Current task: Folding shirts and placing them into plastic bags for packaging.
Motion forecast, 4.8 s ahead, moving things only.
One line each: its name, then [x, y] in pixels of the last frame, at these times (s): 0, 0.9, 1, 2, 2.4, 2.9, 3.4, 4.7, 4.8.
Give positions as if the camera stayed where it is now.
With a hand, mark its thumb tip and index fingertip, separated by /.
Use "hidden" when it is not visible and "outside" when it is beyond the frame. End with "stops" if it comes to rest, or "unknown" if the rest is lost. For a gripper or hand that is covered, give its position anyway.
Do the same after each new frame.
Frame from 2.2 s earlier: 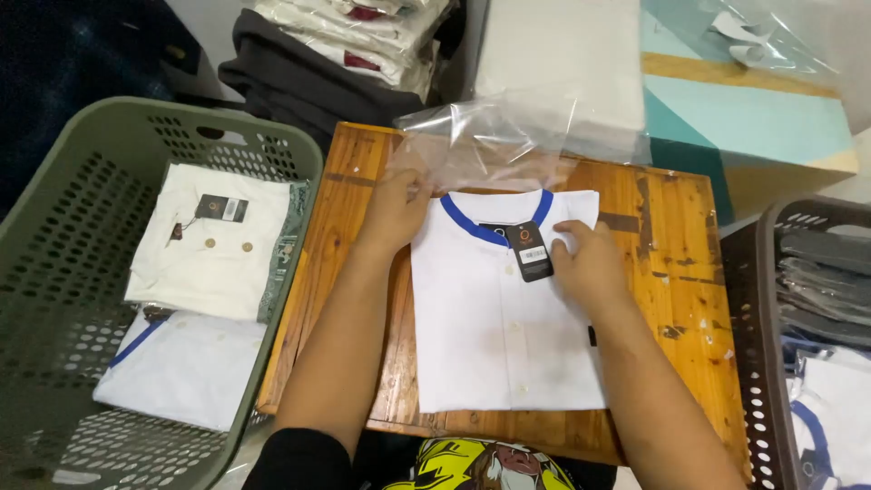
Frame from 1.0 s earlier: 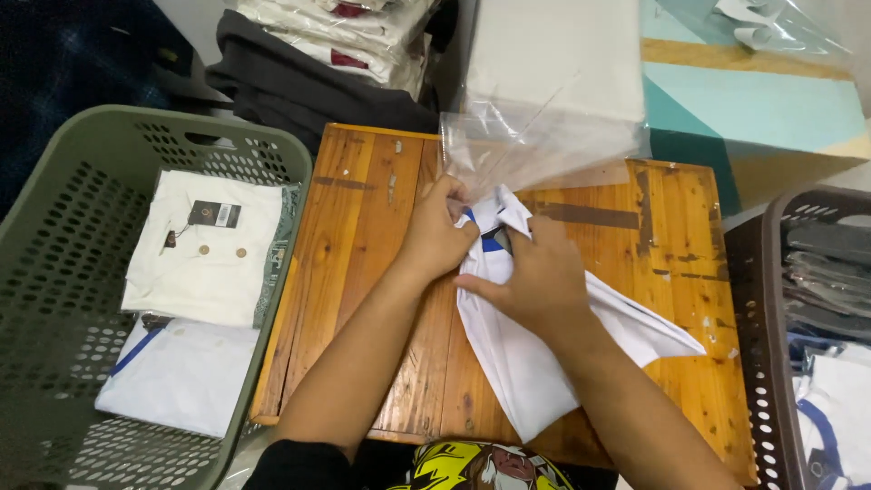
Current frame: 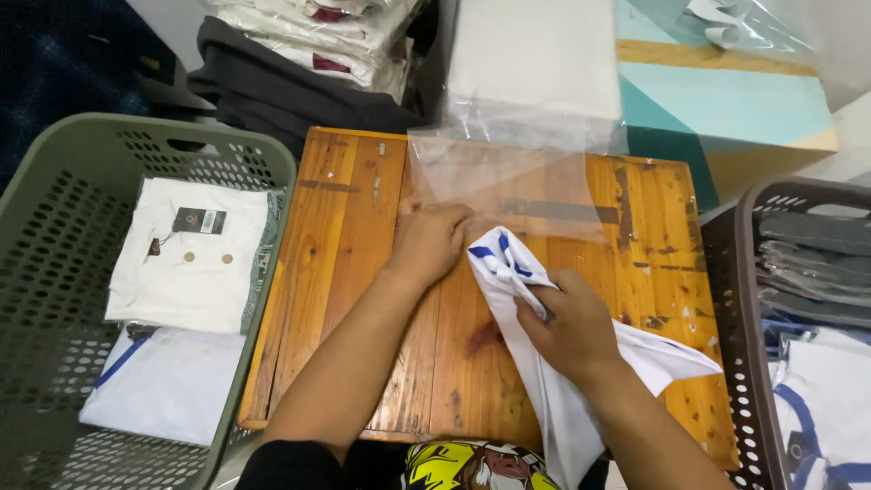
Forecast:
white shirt with blue collar: [572, 347] [531, 306] [532, 307] [522, 303] [523, 303] [526, 302] [527, 299] [500, 315] [499, 314]
clear plastic bag: [506, 177] [526, 168] [527, 170] [519, 164] [519, 170] [523, 172] [522, 169] [532, 184] [531, 174]
left hand: [466, 221]/[477, 214] [494, 221]/[510, 198] [493, 222]/[510, 200] [494, 228]/[511, 212] [488, 239]/[497, 240] [490, 248]/[491, 246] [450, 189]/[441, 175] [457, 212]/[452, 207] [447, 207]/[449, 206]
right hand: [518, 302]/[527, 300] [520, 236]/[534, 242] [521, 233]/[536, 236] [560, 220]/[571, 218] [570, 226]/[575, 220] [559, 249]/[574, 211] [561, 289]/[549, 279] [587, 235]/[584, 220] [578, 223]/[579, 216]

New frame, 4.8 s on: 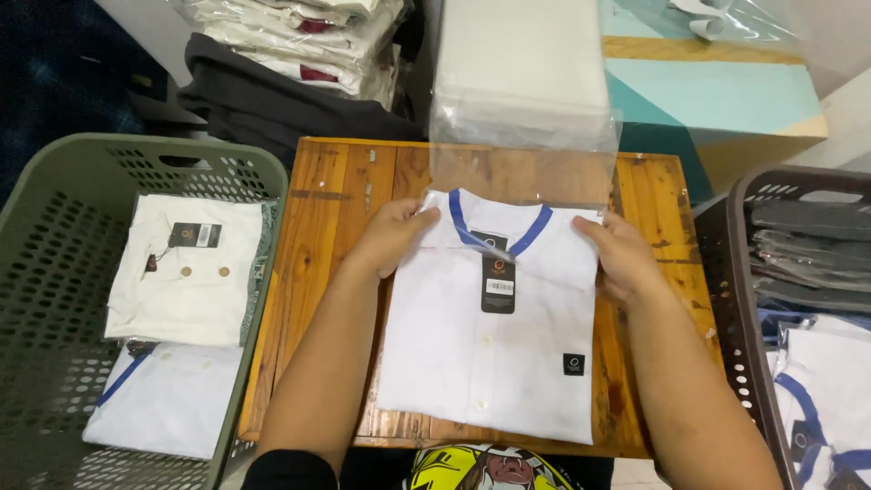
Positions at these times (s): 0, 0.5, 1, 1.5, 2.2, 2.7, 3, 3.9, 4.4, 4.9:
white shirt with blue collar: [494, 316] [492, 315] [493, 319] [494, 322] [491, 340] [490, 343] [490, 345] [485, 346] [487, 271] [483, 274]
clear plastic bag: [520, 174] [511, 157] [513, 156] [512, 155] [505, 198] [501, 234] [495, 265] [485, 330] [487, 259] [483, 263]
left hand: [437, 211]/[440, 210] [444, 233]/[423, 202] [443, 209]/[436, 210] [425, 206]/[435, 214] [411, 241]/[428, 245] [427, 288]/[431, 287] [419, 321]/[431, 323] [405, 411]/[416, 400] [426, 347]/[392, 288] [418, 375]/[415, 312]
right hand: [568, 221]/[570, 214] [572, 216]/[569, 203] [564, 228]/[572, 202] [556, 235]/[562, 223] [575, 264]/[569, 246] [563, 304]/[567, 291] [565, 329]/[560, 315] [565, 407]/[559, 391] [566, 340]/[596, 282] [539, 386]/[554, 322]

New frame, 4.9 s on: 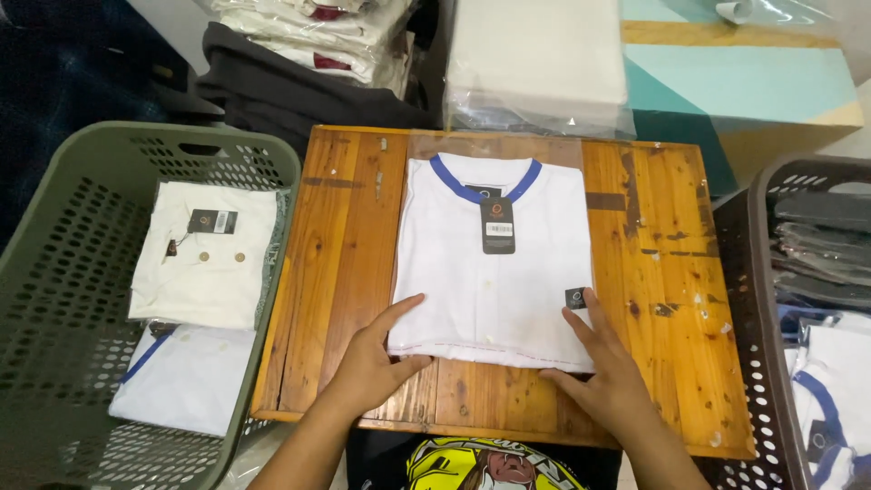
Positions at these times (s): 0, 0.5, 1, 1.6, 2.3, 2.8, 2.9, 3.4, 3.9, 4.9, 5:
white shirt with blue collar: [493, 261] [492, 251] [491, 248] [488, 248] [488, 243] [486, 237] [485, 236] [486, 229] stops
clear plastic bag: [493, 250] [492, 244] [491, 243] [488, 244] [488, 241] [486, 238] [485, 238] [486, 236] [489, 237] [483, 232] [483, 232]
left hand: [426, 360]/[424, 298] [433, 328]/[416, 298] [440, 336]/[387, 267] [482, 345]/[473, 356] [475, 333]/[476, 334] [474, 330]/[490, 318] [479, 338]/[481, 332] [477, 332]/[491, 317] [479, 333]/[487, 318] [394, 335]/[403, 330] [392, 335]/[400, 334]
right hand: [547, 375]/[564, 312] [557, 345]/[574, 307] [522, 358]/[546, 307] [499, 351]/[484, 314] [499, 339]/[486, 310] [492, 327]/[485, 302] [491, 329]/[482, 305] [496, 318]/[484, 299] [497, 317]/[486, 300] [529, 324]/[524, 312] [528, 317]/[523, 309]

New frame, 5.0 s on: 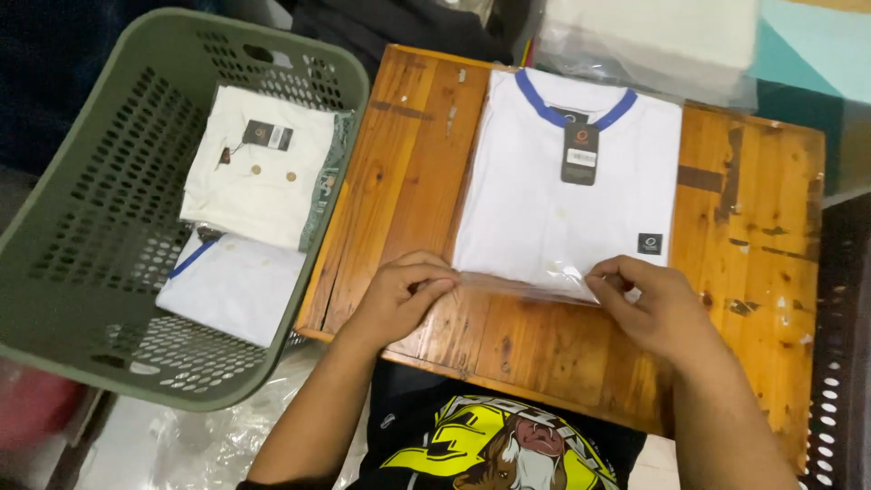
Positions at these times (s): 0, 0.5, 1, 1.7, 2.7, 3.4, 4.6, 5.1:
white shirt with blue collar: [569, 184] [564, 191] [562, 186] [563, 193] [563, 185] [579, 191] [588, 194] [578, 191]
clear plastic bag: [569, 188] [565, 195] [563, 190] [563, 197] [564, 189] [578, 199] [585, 205] [575, 202]
thin adhesive liner strip: hidden hidden hidden hidden [588, 251] outside [830, 328] hidden
left hand: [453, 280]/[460, 280] [452, 266]/[456, 249] [450, 275]/[449, 255] [451, 281]/[453, 246] [449, 280]/[441, 244] [445, 287]/[462, 266] [454, 268]/[451, 236] [450, 265]/[446, 238]
right hand: [596, 287]/[590, 278] [463, 294]/[462, 276] [459, 281]/[460, 268] [463, 281]/[463, 275] [665, 215]/[664, 228] outside [662, 335]/[670, 327] [678, 362]/[668, 352]

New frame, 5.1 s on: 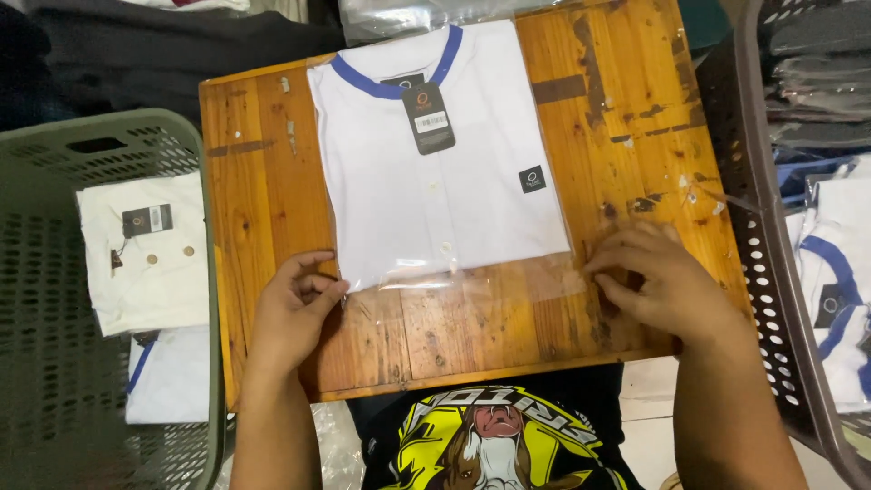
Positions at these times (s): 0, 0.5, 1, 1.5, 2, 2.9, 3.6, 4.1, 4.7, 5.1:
white shirt with blue collar: [435, 157] [432, 158] [422, 159] [391, 173] [387, 173] [439, 174] [446, 245] [469, 248] [469, 242] [455, 246]
clear plastic bag: [438, 169] [434, 172] [423, 165] [392, 176] [387, 173] [444, 170] [446, 239] [468, 240] [469, 235] [452, 235]
left hand: [344, 284]/[332, 258] [336, 286]/[340, 260] [377, 253]/[367, 225] [353, 234]/[344, 222] [336, 215]/[309, 183] [301, 261]/[305, 208] [419, 360]/[422, 350] [363, 292]/[357, 266] [391, 140]/[379, 136] [370, 166]/[343, 103]
right hand: [601, 283]/[589, 277] [588, 253]/[569, 220] [474, 283]/[483, 207] [470, 256]/[484, 235] [453, 191]/[438, 142] [562, 64]/outside [459, 115]/[441, 80] [536, 83]/[565, 36] [591, 97]/[580, 98] [557, 64]/[558, 60]

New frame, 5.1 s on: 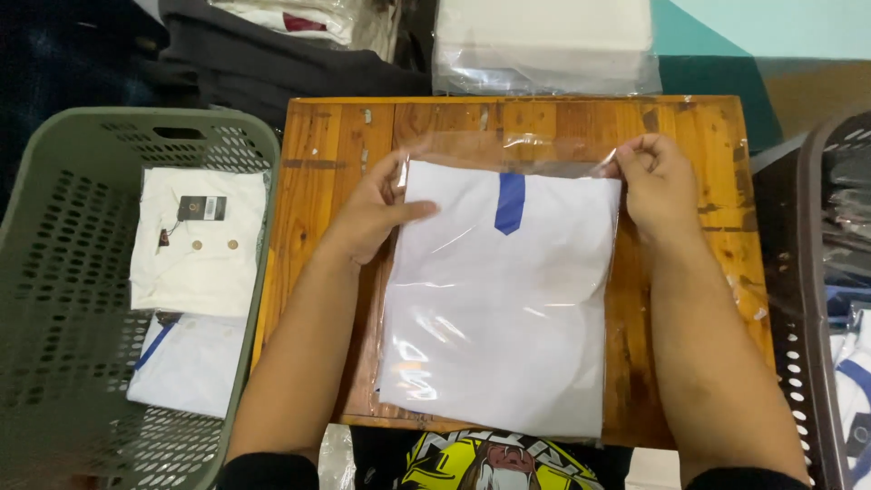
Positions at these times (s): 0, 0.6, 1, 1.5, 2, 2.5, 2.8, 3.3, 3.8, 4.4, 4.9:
left hand: [441, 209]/[426, 146] [408, 149]/[406, 145] [411, 157]/[405, 138] [417, 160]/[406, 134] [440, 174]/[454, 139] [443, 180]/[449, 139] [418, 156]/[417, 125] [406, 149]/[395, 136] [400, 141]/[402, 143] [410, 145]/[409, 149] [419, 141]/[417, 138]
right hand: [627, 149]/[629, 146] [623, 162]/[620, 141] [609, 182]/[618, 145] [608, 175]/[614, 146] [606, 168]/[611, 150] [607, 171]/[612, 151] [608, 171]/[611, 151] [605, 176]/[609, 160] [615, 169]/[622, 166] stops

